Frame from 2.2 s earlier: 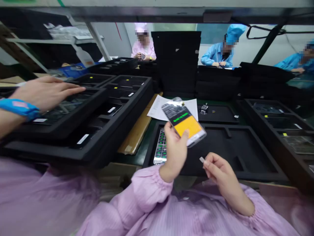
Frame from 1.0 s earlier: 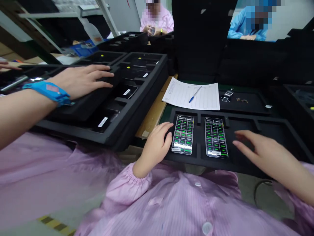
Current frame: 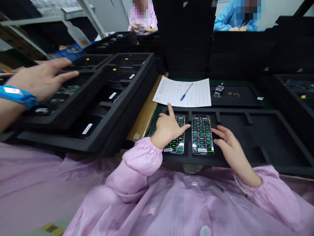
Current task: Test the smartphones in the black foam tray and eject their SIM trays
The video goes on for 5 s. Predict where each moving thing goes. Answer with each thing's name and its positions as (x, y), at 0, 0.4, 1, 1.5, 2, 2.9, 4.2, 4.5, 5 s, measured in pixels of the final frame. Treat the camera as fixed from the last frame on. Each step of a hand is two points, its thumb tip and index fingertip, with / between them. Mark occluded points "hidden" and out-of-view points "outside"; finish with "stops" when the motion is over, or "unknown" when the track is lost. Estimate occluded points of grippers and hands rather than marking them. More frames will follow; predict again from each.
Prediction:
left hand: (189, 124)/(167, 104) (183, 127)/(168, 104) (183, 128)/(167, 104) (183, 128)/(167, 105) (172, 140)/(178, 131) (171, 140)/(175, 123) (166, 132)/(169, 120) (178, 120)/(178, 119) (170, 129)/(174, 124)
right hand: (215, 138)/(216, 126) (215, 137)/(217, 127) (214, 138)/(220, 124) (209, 142)/(205, 126) (215, 143)/(209, 131) (223, 123)/(215, 116) (203, 134)/(204, 121) (199, 145)/(204, 132) (200, 140)/(212, 122)

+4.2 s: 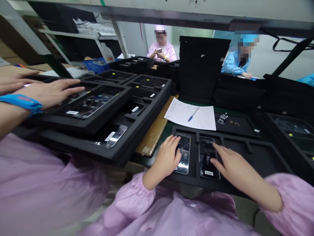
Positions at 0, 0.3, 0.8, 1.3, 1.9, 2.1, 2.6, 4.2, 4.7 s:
smartphone: (209, 158) (209, 158) (209, 154) (195, 148) (181, 153) (174, 157) (176, 156) (148, 128) (170, 113)
stack of black foam trays: (115, 111) (115, 111) (115, 111) (115, 111) (118, 113) (119, 113) (117, 111) (117, 105) (117, 106)
left hand: (177, 148)/(180, 137) (188, 138)/(186, 137) (184, 146)/(187, 142) (151, 172)/(155, 167) (94, 175)/(97, 167) (100, 174)/(105, 167) (97, 170)/(105, 159) (79, 161)/(102, 143) (79, 162)/(102, 142)
right hand: (211, 155)/(211, 143) (206, 166)/(210, 154) (209, 161)/(217, 145) (197, 158)/(198, 150) (184, 158)/(182, 155) (179, 160)/(178, 162) (183, 162)/(182, 158) (153, 118)/(154, 118) (179, 109)/(179, 108)

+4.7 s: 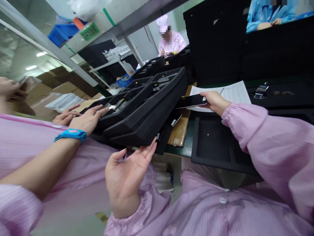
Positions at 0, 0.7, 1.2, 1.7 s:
right hand: (199, 94)/(199, 93) (175, 105)/(176, 98) (170, 107)/(170, 99) (167, 127)/(171, 114)

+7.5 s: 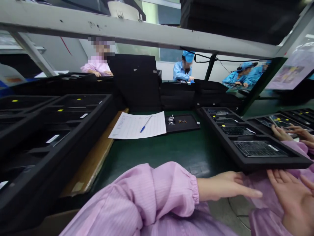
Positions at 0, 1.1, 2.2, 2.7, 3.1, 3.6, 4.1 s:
black foam tray with dark phones: (240, 136) (229, 134) stops
left hand: (269, 206)/(257, 181) (99, 170)/(102, 162) (103, 181)/(108, 162) (119, 186)/(130, 175) (133, 191)/(143, 181) (147, 192)/(152, 173) (132, 170)/(138, 155)
right hand: (299, 176)/(281, 162) (244, 159)/(226, 156) (216, 161)/(216, 151) (200, 167)/(196, 162) (192, 177)/(188, 171) (186, 185)/(179, 168) (190, 161)/(187, 148)

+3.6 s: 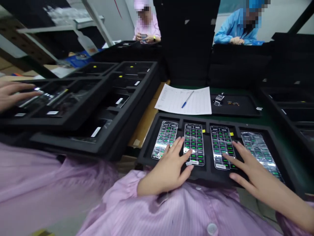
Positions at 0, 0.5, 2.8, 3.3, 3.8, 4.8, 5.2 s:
smartphone in plastic film: (165, 139) (165, 139) (165, 139) (165, 139) (163, 139) (187, 131) (194, 137)
left hand: (190, 167)/(194, 151) (178, 143)/(183, 130) (154, 150)/(155, 134) (161, 138)/(157, 126) (167, 140)/(165, 129) (187, 132)/(181, 123) (190, 136)/(186, 128)
right hand: (230, 176)/(223, 156) (245, 155)/(239, 137) (263, 154)/(255, 146) (246, 107)/(247, 106) unknown

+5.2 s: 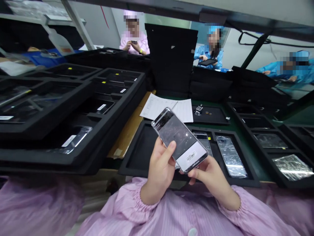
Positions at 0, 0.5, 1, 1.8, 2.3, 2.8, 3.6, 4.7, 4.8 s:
smartphone in plastic film: (180, 140) (147, 146) stops
smartphone with yellow sticker: (178, 149) (178, 149) (178, 149) (179, 132) (187, 134) (188, 134) (191, 141) (196, 141) (195, 143)
small SIM tray: hidden hidden hidden (209, 138) (203, 156) hidden hidden hidden hidden
left hand: (177, 139)/(173, 133) (148, 141)/(146, 133) (182, 153)/(174, 138) (178, 134)/(176, 129) (188, 136)/(183, 131) (191, 139)/(182, 130) (190, 153)/(182, 135) (197, 148)/(190, 137) (194, 146)/(187, 135)
right hand: (185, 174)/(186, 163) (209, 112)/(210, 112) (213, 111)/(216, 111) (210, 139)/(211, 142) (202, 160)/(205, 165) (200, 160)/(201, 160) (197, 170)/(198, 171) (202, 170)/(203, 172) (199, 167)/(201, 170)

